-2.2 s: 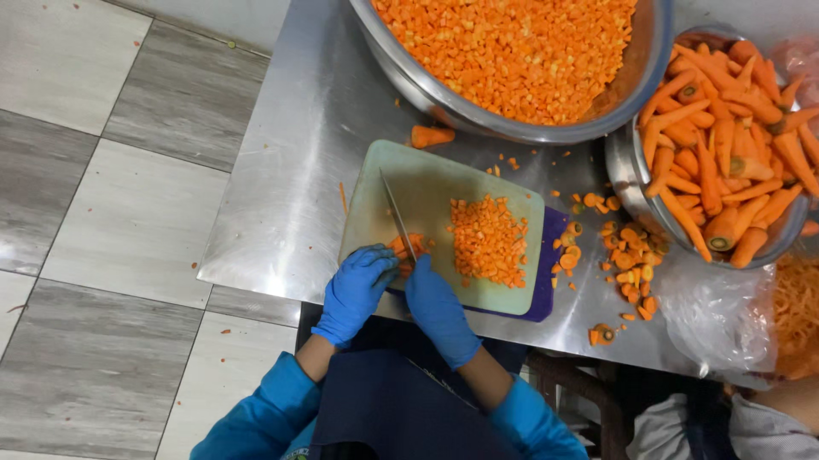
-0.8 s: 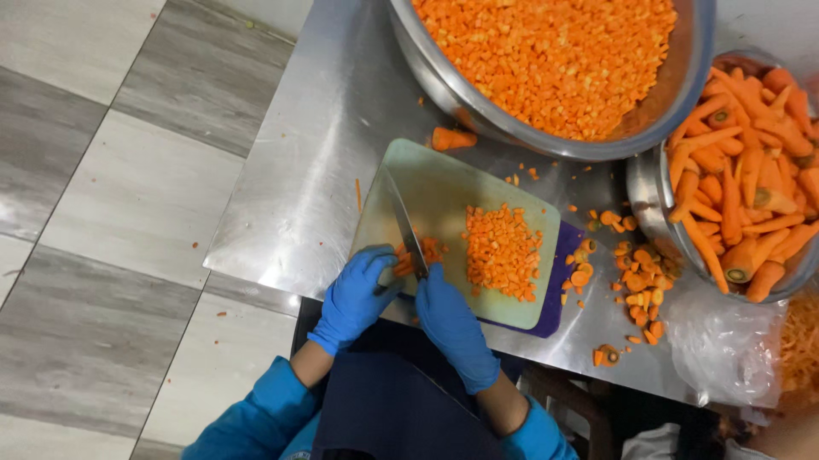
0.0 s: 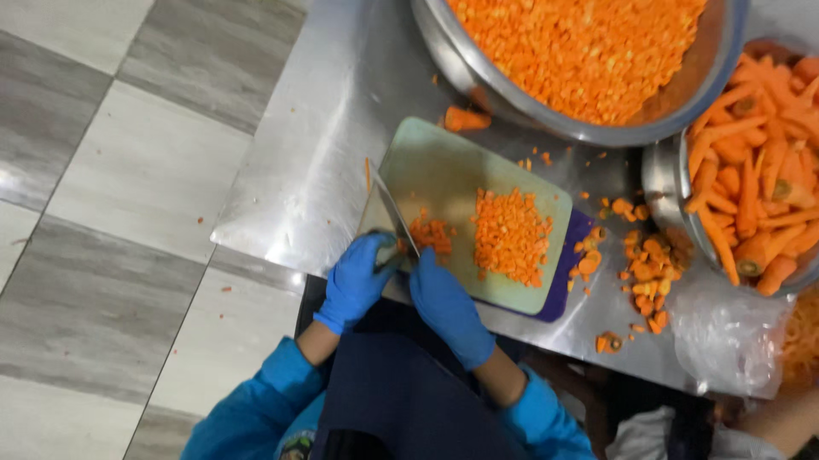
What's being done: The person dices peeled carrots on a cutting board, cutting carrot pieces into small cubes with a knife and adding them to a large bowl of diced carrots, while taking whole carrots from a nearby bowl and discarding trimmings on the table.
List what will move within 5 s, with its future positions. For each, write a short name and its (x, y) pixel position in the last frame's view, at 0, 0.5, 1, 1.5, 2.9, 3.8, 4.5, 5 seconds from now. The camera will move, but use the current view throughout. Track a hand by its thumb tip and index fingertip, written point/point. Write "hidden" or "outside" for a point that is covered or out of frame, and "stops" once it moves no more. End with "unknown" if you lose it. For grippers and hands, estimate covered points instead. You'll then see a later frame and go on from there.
kitchen knife: (395, 213) (433, 211) (447, 226) (482, 212) (458, 209) (448, 182) (436, 209) (444, 204)
thick carrot chunk: (466, 120) (466, 120) (487, 125) (452, 198) (453, 239) hidden (444, 238) (447, 241)
left hand: (398, 259)/(388, 240) (424, 246)/(422, 228) (507, 145)/(513, 123) (485, 222)/(476, 182) (443, 246)/(474, 210) (467, 225)/(468, 196) (455, 238)/(463, 194) (459, 238)/(452, 180)
right hand: (416, 271)/(427, 252) (440, 270)/(447, 266) (448, 269)/(453, 260) (477, 246)/(484, 238) (476, 284)/(485, 255) (450, 218)/(456, 206) (441, 260)/(455, 234) (453, 256)/(459, 238)

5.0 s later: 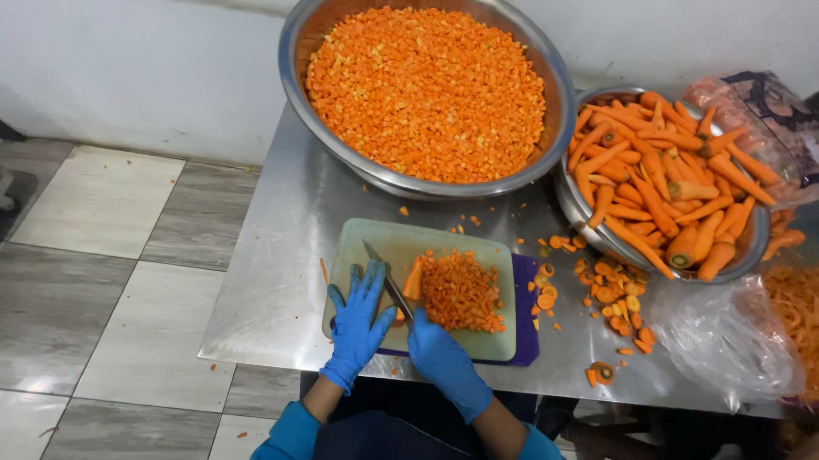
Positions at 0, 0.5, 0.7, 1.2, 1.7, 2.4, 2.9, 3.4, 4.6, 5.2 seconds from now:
kitchen knife: (392, 285) (395, 293) (393, 293) (385, 300) (396, 286) (391, 298) (381, 307) (356, 303) (394, 317) (391, 321)
thick carrot chunk: (398, 314) (397, 321) (396, 320) (398, 318) (386, 326) (383, 312) (377, 313) hidden (412, 292) (412, 292)
carrot slab cut into sticks: hidden hidden hidden hidden (418, 296) (417, 295) (417, 295) (430, 295) (388, 318) (386, 313)
left hand: (400, 307)/(381, 260) (401, 313)/(372, 262) (402, 314)/(374, 262) (399, 313)/(377, 264) (392, 309)/(387, 292) (384, 331)/(372, 272) (378, 331)/(371, 266) (425, 300)/(421, 294) (360, 321)/(375, 287) (354, 321)/(370, 286)
right hand: (412, 329)/(414, 311) (425, 356)/(425, 326) (422, 359)/(424, 329) (403, 351)/(413, 323) (416, 331)/(420, 314) (409, 359)/(416, 334) (401, 362)/(409, 335) (396, 371)/(402, 353) (427, 359)/(424, 333) (422, 360)/(422, 338)

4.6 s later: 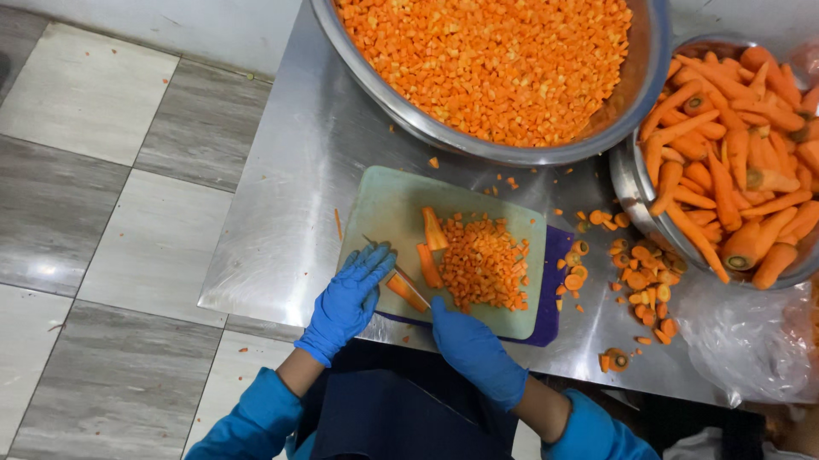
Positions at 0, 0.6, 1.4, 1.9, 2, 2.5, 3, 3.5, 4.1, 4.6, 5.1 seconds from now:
kitchen knife: (407, 280) (404, 283) (405, 279) (452, 263) (473, 264) (402, 312) (421, 271) (411, 286) (405, 285) (406, 291) (396, 297)
tapered carrot slice: (434, 229) (434, 229) (434, 229) (434, 229) (434, 232) (423, 270) (412, 310) (402, 298) (400, 297) (402, 303) (397, 305)
carrot slab cut into sticks: (406, 291) (405, 289) (406, 291) (422, 280) stops
left hand: (373, 287)/(393, 254) (367, 287)/(388, 253) (389, 290)/(391, 255) (413, 282)/(422, 259) (427, 268)/(439, 237) (433, 221)/(432, 210) (411, 296)/(416, 269) (373, 298)/(392, 262) (362, 289)/(383, 255) (384, 311)/(392, 268) (369, 301)/(385, 264)
right hand: (437, 327)/(437, 300) (432, 327)/(434, 304) (429, 320)/(435, 308) (464, 316)/(466, 299) (474, 322)/(475, 305) (437, 362)/(441, 341) (440, 326)/(448, 304) (444, 335)/(445, 318) (440, 333)/(439, 308) (440, 356)/(444, 328) (424, 357)/(427, 330)

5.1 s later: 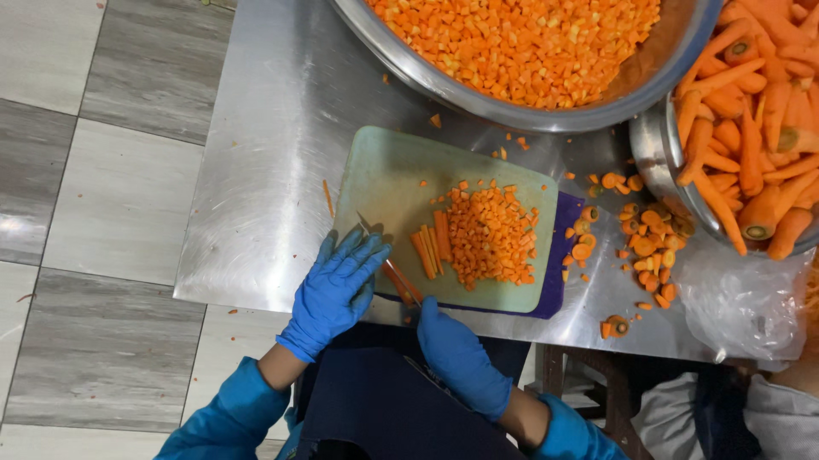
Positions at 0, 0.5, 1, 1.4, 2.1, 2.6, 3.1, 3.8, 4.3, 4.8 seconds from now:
kitchen knife: (394, 268) (389, 249) (452, 249) (417, 247) (385, 214) (386, 231) (384, 225) (357, 234) (345, 240) (378, 254)
tapered carrot slice: (399, 284) (393, 287) (401, 282) (393, 271) (394, 262) (389, 264) (381, 268) (366, 276) (360, 279) hidden
left hand: (369, 283)/(386, 244) (382, 285)/(379, 236) (402, 292)/(418, 264) (393, 283)/(391, 257) (387, 281)/(384, 264) (373, 286)/(383, 263) (375, 285)/(369, 268) (365, 288)/(356, 275) (356, 289)/(344, 278) (381, 269)/(387, 253)
right hand: (425, 329)/(428, 303) (412, 298)/(419, 282) (465, 305)/(459, 286) (435, 310)/(444, 279) (413, 276)/(419, 260) (412, 284)/(418, 267) (407, 285)/(414, 269) (391, 295)/(397, 265) (379, 299)/(386, 278) (398, 302)/(406, 285)

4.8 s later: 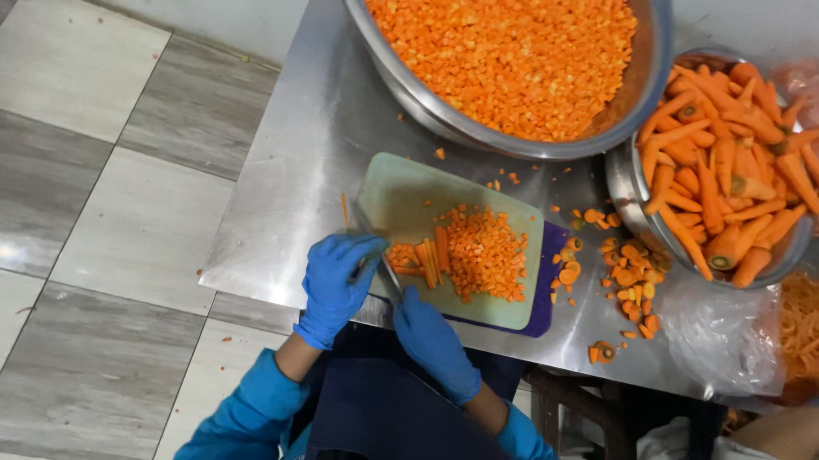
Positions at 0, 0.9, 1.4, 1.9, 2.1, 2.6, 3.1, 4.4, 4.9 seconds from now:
kitchen knife: (383, 262) (388, 275) (418, 229) (419, 230) (420, 232) (408, 226) (400, 227) (385, 236) (374, 243)
carrot slab cut into sticks: (429, 262) (441, 252) (405, 268) (405, 268) (406, 268) (402, 269) (398, 270) (391, 272) (384, 277)
left hand: (387, 261)/(394, 246) (419, 253)/(442, 235) (392, 289)/(390, 257) (393, 301)/(385, 267) (394, 294)/(386, 264) (390, 286)/(380, 266) (390, 287)/(378, 266) (385, 288)/(370, 266) (384, 290)/(367, 265)
right hand: (398, 308)/(406, 294) (398, 309)/(406, 284) (432, 283)/(442, 267) (432, 286)/(441, 271) (435, 287)/(445, 269) (427, 282)/(438, 263) (418, 284)/(429, 267) (402, 297)/(412, 271) (400, 300)/(410, 281)

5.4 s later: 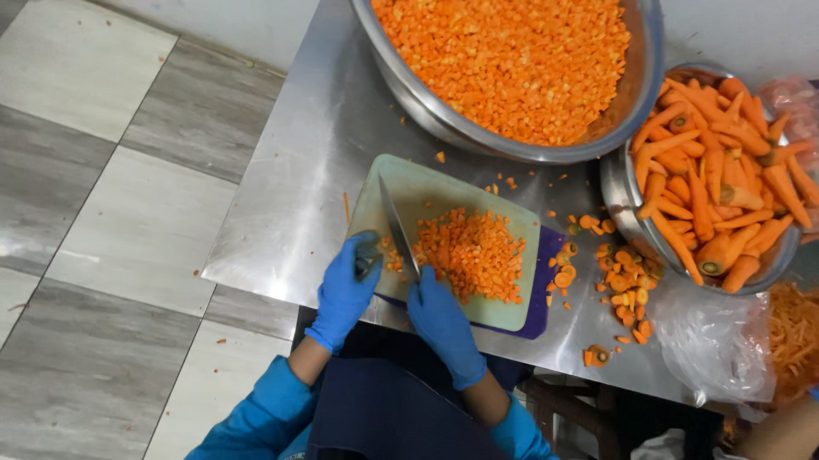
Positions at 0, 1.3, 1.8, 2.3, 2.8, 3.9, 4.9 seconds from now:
kitchen knife: (398, 230) (386, 266) (427, 231) (424, 236) (410, 231) (394, 226) (376, 229)
pair of thin carrot sticks: hidden (445, 257) (434, 252) (409, 259) (409, 260) (396, 261) (386, 266)
left hand: (381, 258)/(373, 233) (446, 238)/(447, 238) (412, 257)/(428, 239) (394, 276)/(401, 254) (396, 275)/(394, 265) (391, 279)/(391, 267) (383, 278)/(377, 262)
right hand: (411, 291)/(419, 277) (394, 297)/(403, 277) (432, 280)/(440, 273) (433, 289)/(444, 271) (428, 286)/(438, 269) (409, 276)/(418, 264) (397, 285)/(409, 265)

